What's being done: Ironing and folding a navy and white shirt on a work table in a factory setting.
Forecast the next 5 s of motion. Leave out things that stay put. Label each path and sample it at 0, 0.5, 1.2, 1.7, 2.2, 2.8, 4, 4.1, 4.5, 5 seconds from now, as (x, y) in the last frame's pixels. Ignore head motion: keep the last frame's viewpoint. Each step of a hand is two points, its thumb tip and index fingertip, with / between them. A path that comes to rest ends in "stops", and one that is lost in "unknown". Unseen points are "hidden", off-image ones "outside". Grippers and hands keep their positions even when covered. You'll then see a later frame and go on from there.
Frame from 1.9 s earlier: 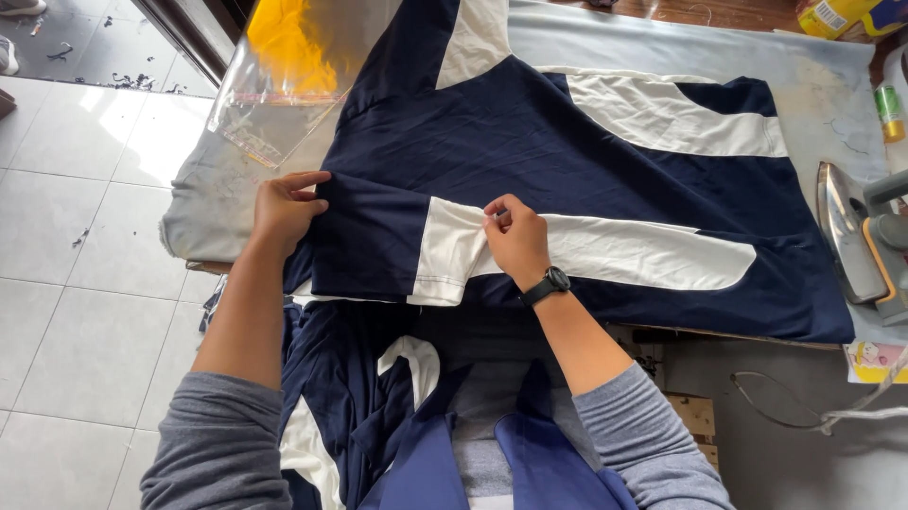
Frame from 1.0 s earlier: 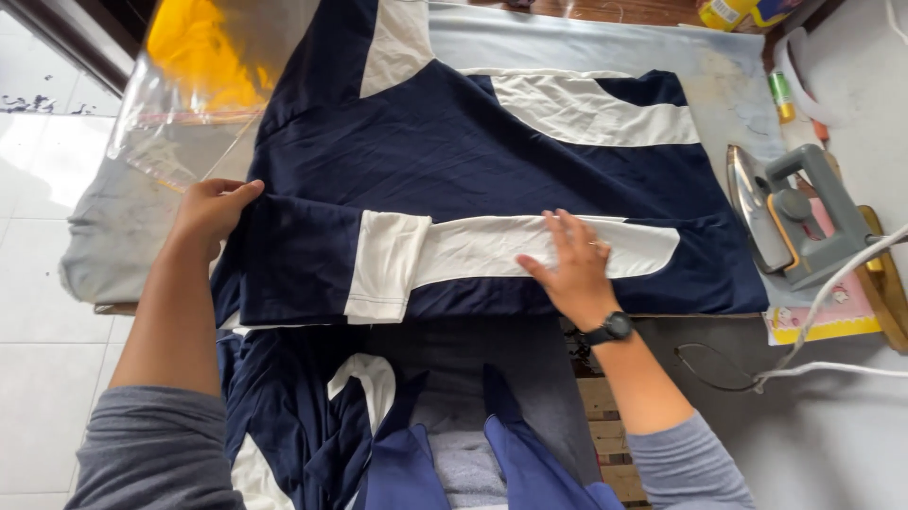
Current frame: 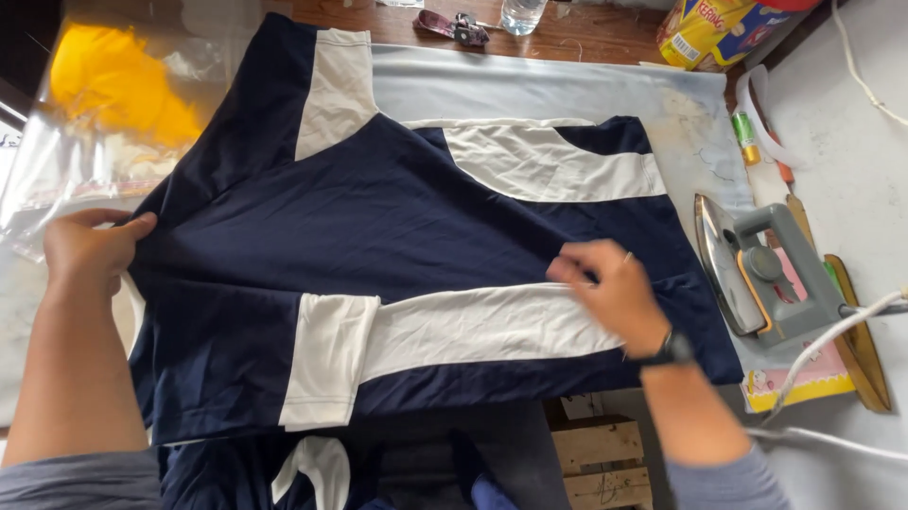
navy and white shirt: (404, 252) (414, 238) (412, 245) (396, 245) (386, 242) (392, 241) (414, 239) stops
grey clothes iron: (759, 272) (759, 272) (751, 264) (498, 245) (383, 178) (326, 211) (687, 175) (610, 196) (551, 176) (643, 208)
left hand: (155, 216)/(132, 221) (139, 212)/(137, 220) (154, 213)/(152, 216) (154, 200)/(153, 211) (146, 194)/(153, 207) (143, 195)/(149, 215) (142, 200)/(141, 223) (140, 200)/(138, 221) (141, 196)/(140, 218) (145, 195)/(146, 215)
right hand: (556, 273)/(562, 253) (657, 113)/(646, 115) (768, 226)/(841, 241) (508, 265)/(543, 230) (400, 193)/(424, 150) (300, 212)/(348, 186) (685, 146)/(749, 154) (613, 188)/(637, 170) (540, 159)/(593, 152) (634, 178)/(702, 186)

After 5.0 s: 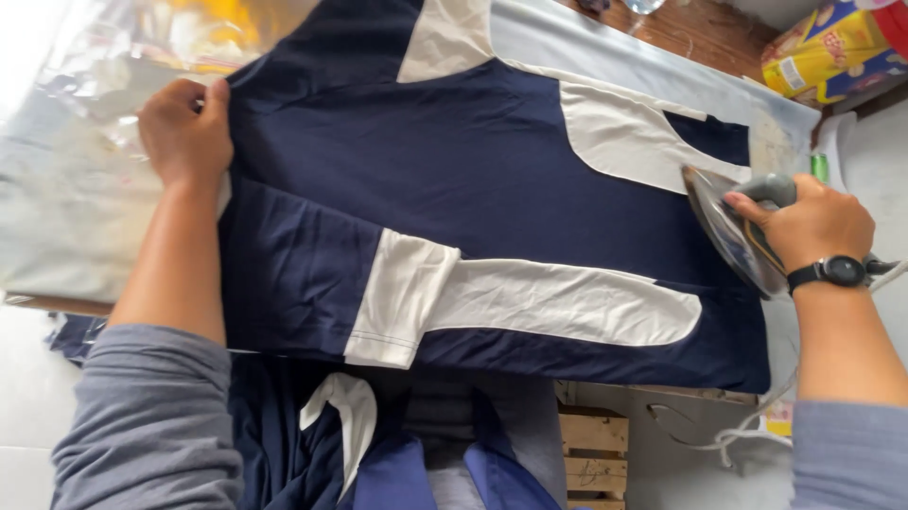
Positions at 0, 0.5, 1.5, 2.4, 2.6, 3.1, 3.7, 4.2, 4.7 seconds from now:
navy and white shirt: (475, 195) (484, 193) (487, 193) (469, 193) (461, 186) (469, 204) (486, 215) (511, 222) (513, 277)
grey clothes iron: (745, 227) (376, 221) (520, 260) (713, 299) (747, 292) (773, 277) (802, 259) stops
left hand: (219, 82)/(213, 103) (221, 80)/(214, 107) (222, 77)/(215, 104) (198, 79)/(192, 101) (193, 78)/(182, 106) (225, 75)/(218, 76) outside (209, 27)/outside (228, 247)/(222, 236)
right hand: (726, 195)/(790, 218) (311, 217)/(375, 194) (469, 270)/(532, 252) (711, 293)/(771, 293) (747, 262)/(805, 284) (798, 190)/(843, 173) (672, 132)/(672, 120) (791, 213)/(773, 216) (787, 335)/(766, 329)

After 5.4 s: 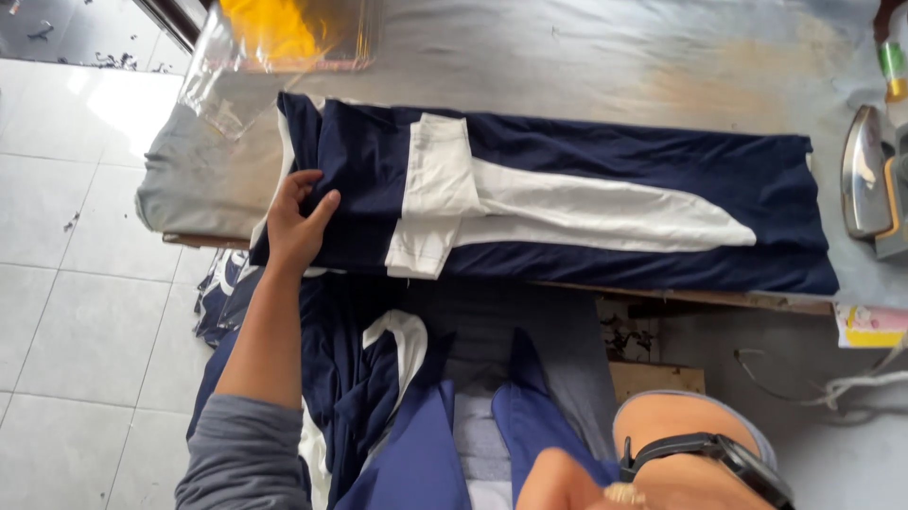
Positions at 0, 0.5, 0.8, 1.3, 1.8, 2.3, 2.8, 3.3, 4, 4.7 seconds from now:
navy and white shirt: (539, 201) (539, 201) (528, 201) (532, 202) (538, 209) (534, 207) (535, 212) (499, 206) (505, 210) (515, 206)
left hand: (335, 194)/(317, 176) (331, 195)/(317, 176) (328, 194)/(315, 176) (318, 189)/(311, 178) (305, 180)/(287, 165) (288, 175)/(281, 167) (307, 115)/(285, 103) (285, 95)/(280, 84) (267, 103)/(261, 93) (301, 131)/(285, 97)
right hand: (651, 472)/outside (545, 379)/(557, 409) (562, 481)/(577, 502) (535, 436)/(539, 442) (456, 182)/(470, 175) (474, 185)/(485, 171) (477, 183)/(488, 170) (780, 148)/(773, 142) (796, 129)/(809, 127) (804, 157)/(801, 132)

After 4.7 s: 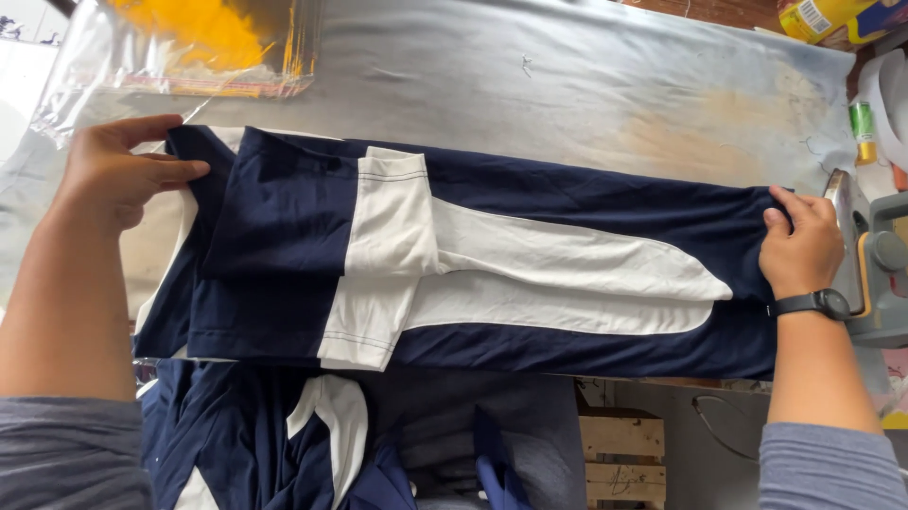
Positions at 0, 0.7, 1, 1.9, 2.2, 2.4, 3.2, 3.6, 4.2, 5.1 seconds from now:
navy and white shirt: (475, 262) (506, 252) (509, 250) (489, 269) (486, 269) (487, 258) (468, 244) (479, 247) (486, 251) (481, 255)
left hand: (206, 172)/(184, 124) (239, 162)/(230, 152) (270, 158)/(242, 122) (247, 452)/(241, 450) (226, 451)/(223, 452) (251, 437)/(247, 430) (266, 449)/(256, 442) (259, 446)/(259, 446) (292, 427)/(289, 412) (260, 124)/(248, 127)
right hand: (775, 214)/(773, 188) (609, 227)/(626, 194) (405, 194)/(426, 143) (382, 411)/(370, 385) (303, 443)/(307, 385) (264, 226)/(265, 223) (222, 130)/(228, 127) (185, 113)/(190, 118) (372, 258)/(382, 185) (761, 173)/(769, 170)

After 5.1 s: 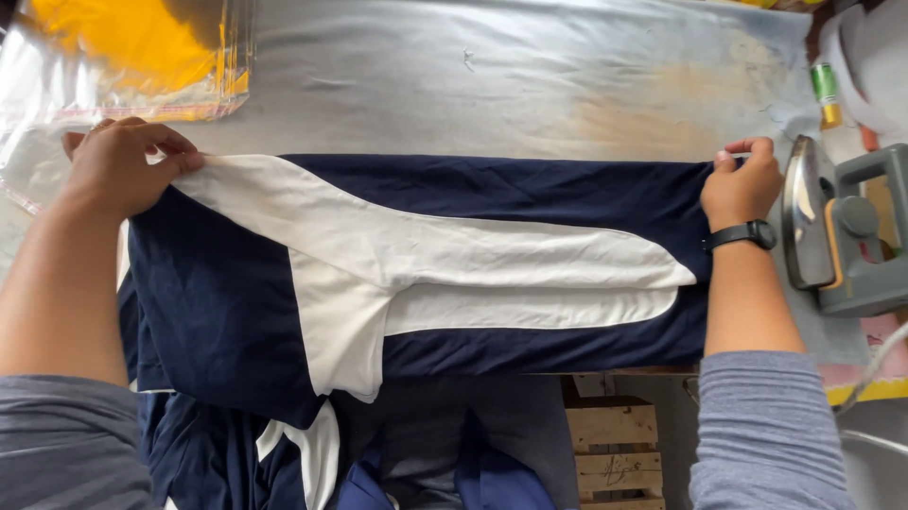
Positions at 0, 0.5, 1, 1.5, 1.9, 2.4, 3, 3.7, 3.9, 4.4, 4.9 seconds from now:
navy and white shirt: (447, 266) (444, 262) (434, 260) (433, 266) (426, 263) (442, 267) (436, 265) (454, 261) stops
left hand: (200, 156)/(190, 160) (187, 164)/(206, 134) (440, 140)/(429, 146) (480, 246)/(493, 193) (434, 273)/(441, 192) (151, 210)/(157, 168) (94, 188)/(217, 186) (188, 261)/(177, 191) (184, 268)/(171, 194) (172, 282)/(119, 169) (171, 273)/(145, 203)
right hand: (727, 156)/(734, 153) (700, 152)/(707, 138) (559, 150)/(571, 152) (541, 261)/(562, 189) (671, 221)/(713, 180) (341, 415)/(326, 409) (353, 165)/(385, 170) (315, 185)/(304, 172) (337, 176)/(340, 169) (349, 187)/(336, 166) (345, 207)/(343, 173)

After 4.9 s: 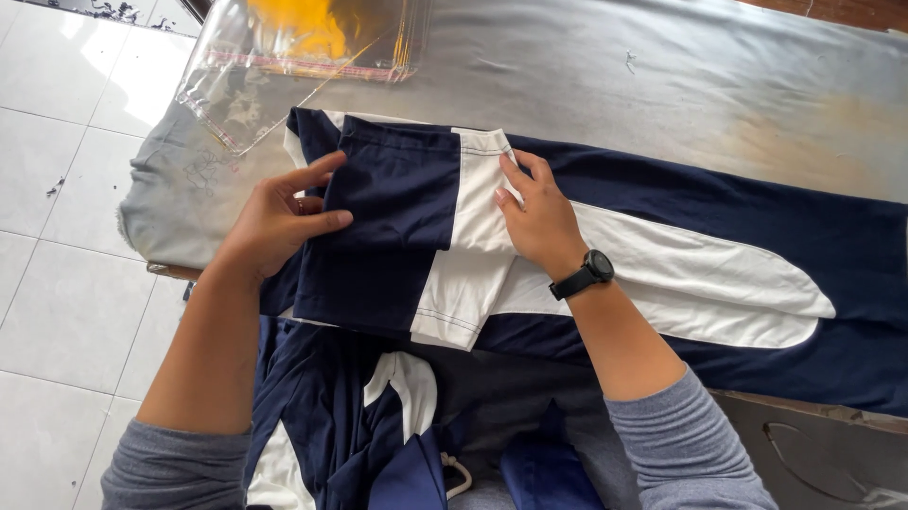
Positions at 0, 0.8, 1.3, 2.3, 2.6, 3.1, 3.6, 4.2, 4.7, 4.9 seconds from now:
grey clothes iron: hidden hidden hidden outside (751, 227) (644, 255) (776, 306) (703, 195) (416, 223) (405, 222)
left hand: (344, 225)/(332, 158) (316, 268)/(321, 165) (339, 250)/(344, 158) (391, 160)/(373, 118) (389, 168)/(373, 127) (386, 167)/(367, 125) (386, 170)/(366, 129) (333, 205)/(311, 159) (305, 300)/(290, 283) (304, 318)/(288, 307)
right hand: (501, 191)/(500, 159) (496, 203)/(495, 171) (406, 258)/(439, 157) outside (712, 201)/(718, 182) (605, 258)/(661, 231) (757, 319)/(826, 297) (688, 168)/(725, 157) (379, 249)/(417, 194) (363, 234)/(415, 191)

